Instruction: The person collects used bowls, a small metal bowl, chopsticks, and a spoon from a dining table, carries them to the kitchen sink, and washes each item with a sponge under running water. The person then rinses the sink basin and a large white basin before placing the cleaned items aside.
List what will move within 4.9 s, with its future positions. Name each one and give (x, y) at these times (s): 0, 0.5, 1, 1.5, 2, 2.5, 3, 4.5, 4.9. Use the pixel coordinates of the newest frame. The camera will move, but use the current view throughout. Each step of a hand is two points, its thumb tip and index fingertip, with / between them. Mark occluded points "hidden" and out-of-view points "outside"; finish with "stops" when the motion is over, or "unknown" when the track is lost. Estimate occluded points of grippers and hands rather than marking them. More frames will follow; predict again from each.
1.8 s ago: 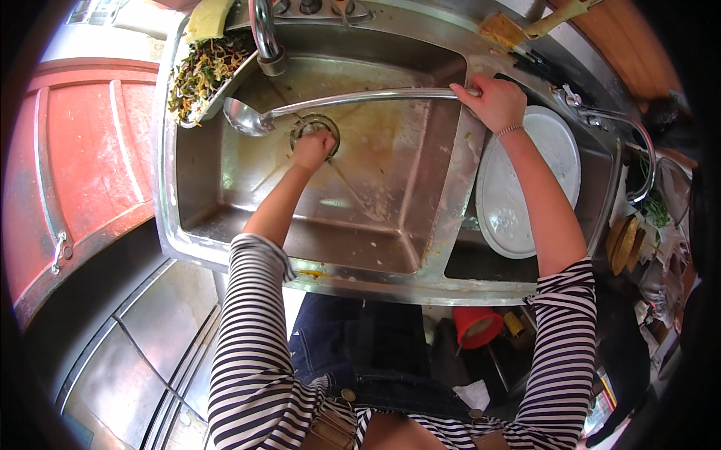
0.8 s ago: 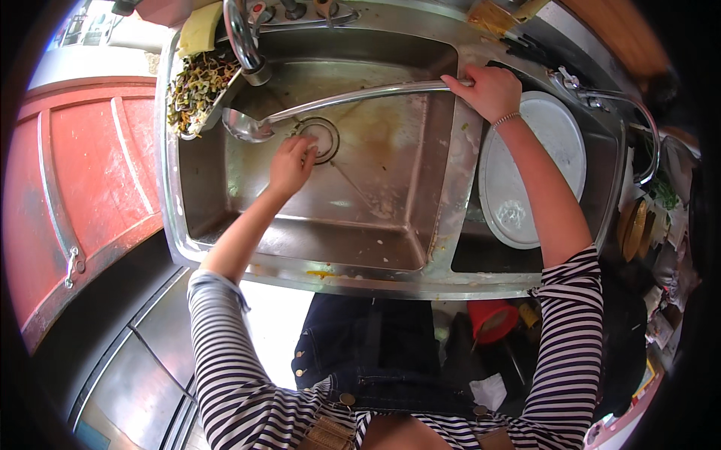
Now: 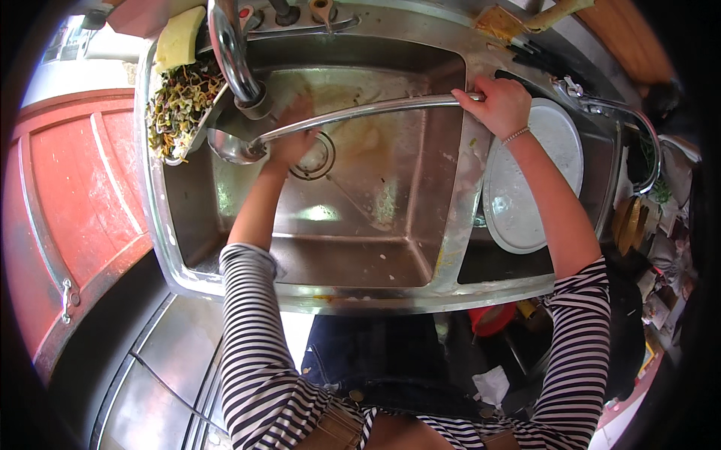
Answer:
long steel ladle: (332, 116) (328, 116) (330, 115) (328, 114) (329, 113) (329, 113) (328, 112) (339, 199) (320, 187)
left hand: (316, 126)/(310, 104) (336, 172)/(317, 143) (398, 193)/(407, 169) (335, 156)/(318, 150) (333, 164)/(323, 159) (327, 167)/(320, 161) (328, 166)/(320, 166) (498, 104)/(504, 96) (481, 178)/(480, 169)
right hand: (455, 94)/(483, 97) (454, 93)/(481, 96) (452, 92)/(480, 95) (451, 90)/(476, 91) (451, 91)/(477, 93) (453, 91)/(479, 94) (453, 90)/(479, 93) (388, 251)/(386, 246) (504, 223)/(502, 217)

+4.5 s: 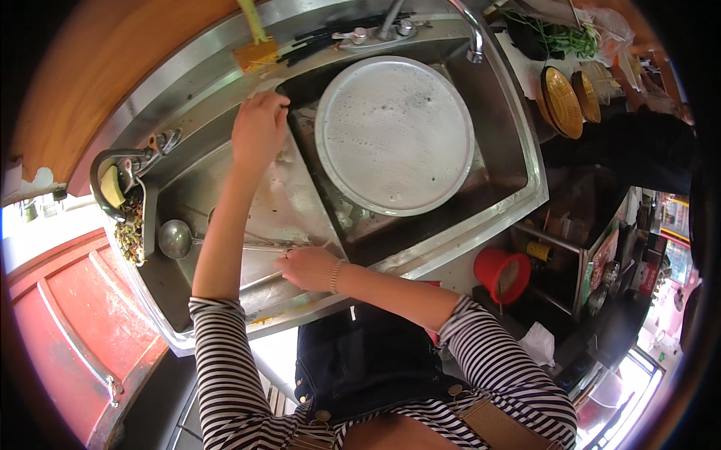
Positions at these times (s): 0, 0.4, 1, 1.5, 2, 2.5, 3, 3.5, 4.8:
long steel ladle: (248, 245) (229, 241) stops
yellow sponge cloth: (112, 186) (112, 186) (112, 186) (112, 186) (202, 200) (355, 223) (359, 222) (353, 224) (445, 171)
left hand: (284, 113)/(286, 103) (361, 166)/(360, 159) (347, 185)/(348, 178) (116, 189)/(103, 184) (106, 221)/(102, 218) (357, 233)/(339, 219) (378, 220)/(338, 222) (371, 223)/(345, 223) (447, 175)/(451, 173)
right hand: (292, 268)/(291, 265) (414, 190)/(414, 186) (395, 200)/(399, 201) (357, 185)/(360, 187) (458, 167)/(461, 161) (453, 134)/(453, 138) (460, 135)/(456, 131) (462, 137)/(461, 138) (455, 130)/(461, 136)

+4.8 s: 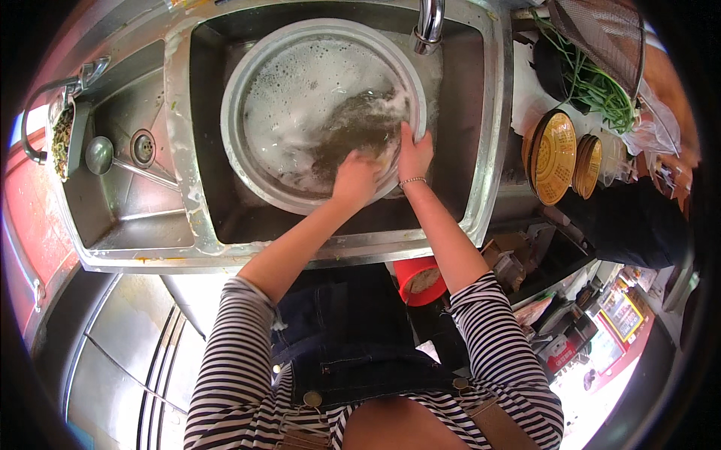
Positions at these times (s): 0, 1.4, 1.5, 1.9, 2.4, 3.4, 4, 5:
large round white basin: (323, 116) (323, 116) (323, 118) (322, 122) (316, 126) (314, 128) (315, 129) (324, 129)
yellow sponge cloth: (373, 164) (315, 189) (341, 191) (299, 191) (294, 196) (335, 205) (348, 187) (296, 202)
left hand: (373, 170)/(379, 169) (316, 201)/(320, 195) (337, 202)/(336, 200) (300, 209)/(306, 198) (300, 204)/(302, 202) (333, 199)/(326, 202) (238, 136)/(210, 116) (249, 167)/(244, 175)
right hand: (405, 124)/(413, 132) (411, 122)/(411, 133) (411, 121)/(413, 133) (408, 119)/(416, 131) (403, 115)/(412, 129) (342, 173)/(344, 175) (346, 193)/(348, 186) (296, 199)/(292, 197)

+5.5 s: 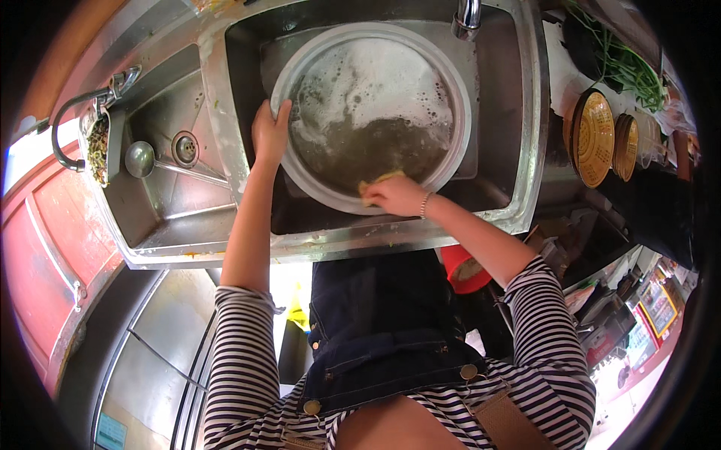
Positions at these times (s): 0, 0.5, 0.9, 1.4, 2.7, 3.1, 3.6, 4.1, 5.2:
yellow sponge cloth: (377, 184) (357, 187) (342, 184) (359, 184) (369, 185) (424, 154) (376, 187) hidden hidden
left hand: (288, 104)/(279, 108) (287, 142)/(290, 143) (289, 146)/(292, 149) (279, 155)/(292, 156) (288, 76)/(271, 88) (278, 122)/(276, 134) stops
right hand: (369, 199)/(367, 198) (351, 199)/(340, 192) (341, 197)/(330, 190) (365, 192)/(356, 193) (366, 193)/(369, 189) (401, 185)/(403, 182) (380, 186)/(375, 186) (369, 188)/(366, 185) (363, 189)/(361, 186)

